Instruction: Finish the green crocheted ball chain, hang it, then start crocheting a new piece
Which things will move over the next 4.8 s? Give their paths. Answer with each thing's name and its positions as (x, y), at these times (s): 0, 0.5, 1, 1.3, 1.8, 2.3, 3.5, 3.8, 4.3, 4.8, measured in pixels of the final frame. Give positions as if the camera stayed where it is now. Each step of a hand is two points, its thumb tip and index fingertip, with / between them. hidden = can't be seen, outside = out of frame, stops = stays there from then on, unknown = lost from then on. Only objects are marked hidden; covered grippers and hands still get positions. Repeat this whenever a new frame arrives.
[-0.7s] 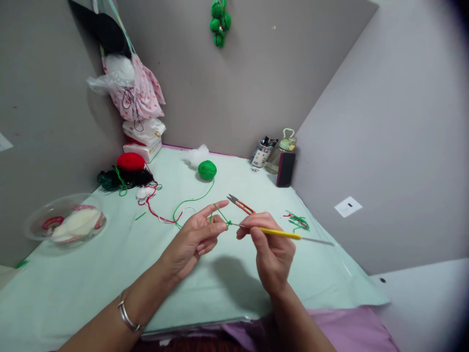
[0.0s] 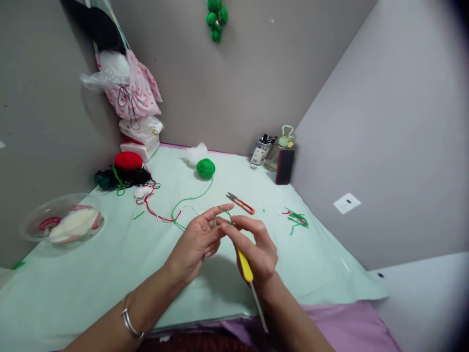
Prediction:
yellow-handled crochet hook: (245, 267) (271, 220) (268, 226) (275, 215) (282, 235) (252, 255) (245, 264) (274, 225) (260, 252) (270, 224)
right hand: (231, 234)/(222, 225) (249, 219)/(240, 220) (242, 222)/(234, 221) (256, 216)/(245, 221) (251, 227)/(241, 223) (235, 229)/(226, 221) (236, 235)/(223, 226) (249, 220)/(239, 221) (237, 231)/(229, 223) (246, 221)/(237, 219)

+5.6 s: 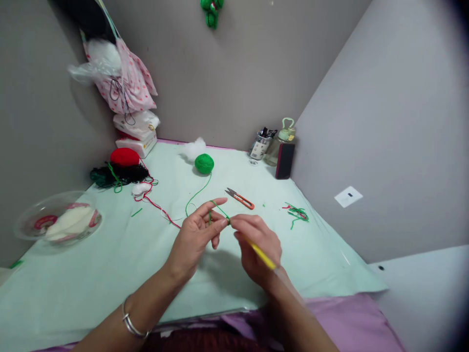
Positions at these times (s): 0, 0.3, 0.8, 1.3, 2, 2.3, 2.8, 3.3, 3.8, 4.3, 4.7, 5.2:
yellow-handled crochet hook: (264, 257) (272, 234) (275, 220) (275, 216) (277, 213) (274, 215) (270, 216) (272, 207) (272, 208) (270, 212) (265, 219) (276, 223)
left hand: (230, 217)/(227, 200) (231, 218)/(228, 201) (232, 219)/(233, 208) (233, 218)/(233, 209) (228, 217)/(228, 211) (232, 219)/(231, 212) (231, 218)/(232, 210) (225, 212)/(234, 204) (235, 223)/(238, 207) (236, 222)/(229, 197) (236, 225)/(220, 189) (232, 221)/(226, 196)
right hand: (237, 232)/(225, 225) (240, 223)/(232, 218) (249, 216)/(239, 215) (252, 214)/(242, 215) (254, 210)/(245, 213) (250, 213)/(240, 214) (247, 214)/(238, 216) (258, 206)/(249, 211) (257, 207)/(250, 213) (250, 212)/(242, 215) (240, 220)/(234, 219) (250, 222)/(241, 222)

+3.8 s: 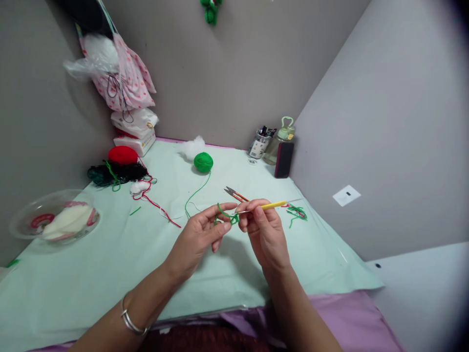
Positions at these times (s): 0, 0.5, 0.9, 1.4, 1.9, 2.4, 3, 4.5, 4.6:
yellow-handled crochet hook: (271, 205) (270, 210) (265, 216) (276, 221) (281, 215) (274, 211) (283, 225) (269, 249) (237, 264)
left hand: (234, 221)/(237, 205) (236, 220)/(229, 195) (236, 222)/(219, 187) (231, 219)/(225, 194) (232, 216)/(229, 200) (235, 220)/(232, 200) (235, 219)/(234, 204) (232, 219)/(230, 200) (232, 218)/(231, 201)
right hand: (256, 205)/(249, 211) (250, 210)/(241, 213) (239, 217)/(233, 217) (249, 220)/(240, 220) (257, 215)/(247, 217) (253, 213)/(244, 217) (254, 219)/(246, 218) (240, 230)/(229, 222) (233, 233)/(217, 227)

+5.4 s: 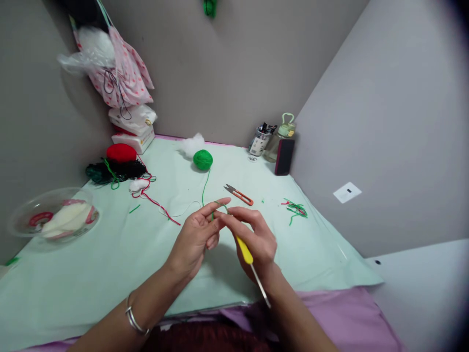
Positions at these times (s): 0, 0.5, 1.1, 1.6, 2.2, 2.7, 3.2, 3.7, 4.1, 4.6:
yellow-handled crochet hook: (245, 251) (271, 211) (268, 217) (269, 210) (249, 258) (269, 223) (276, 214) (267, 210) (265, 208) (258, 227)
left hand: (232, 214)/(231, 199) (229, 216)/(230, 205) (233, 218)/(236, 207) (233, 218)/(236, 207) (232, 218)/(234, 203) (236, 218)/(235, 204) (226, 214)/(229, 205) (233, 220)/(233, 203) (231, 216)/(232, 201) (232, 219)/(234, 207)
right hand: (231, 225)/(221, 216) (251, 211)/(243, 213) (244, 216)/(236, 214) (249, 212)/(240, 213) (232, 228)/(221, 220) (238, 217)/(230, 215) (254, 210)/(246, 210) (248, 210)/(240, 211) (248, 209)/(241, 211) (230, 225)/(236, 224)

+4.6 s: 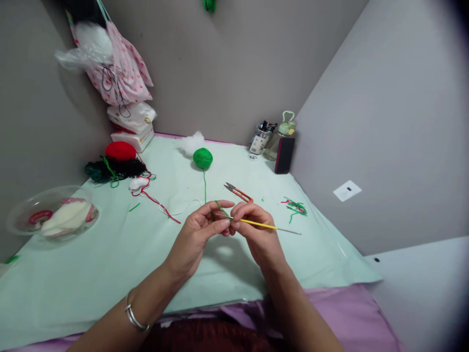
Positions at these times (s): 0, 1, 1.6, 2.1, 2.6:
yellow-handled crochet hook: (259, 225) (258, 219) (260, 220) (264, 232) (265, 233)
small green crochet piece: (232, 220) (236, 220) (233, 216) (235, 212) (236, 211)
left hand: (233, 218)/(235, 205) (228, 216)/(230, 203) (228, 214)/(228, 197) (236, 216)/(230, 196) (238, 206)/(235, 184)
right hand: (230, 223)/(236, 222) (238, 221)/(244, 220) (234, 215)/(242, 214) (236, 216)/(241, 218) (239, 213)/(238, 213)

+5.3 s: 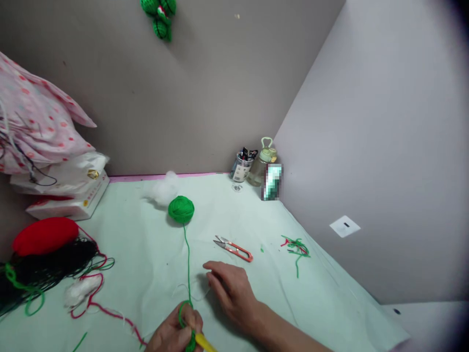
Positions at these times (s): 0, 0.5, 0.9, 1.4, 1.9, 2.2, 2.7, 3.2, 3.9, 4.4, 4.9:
right hand: (209, 275)/(202, 269) (210, 274)/(201, 268) (208, 295)/(201, 294) outside outside outside outside outside outside outside outside

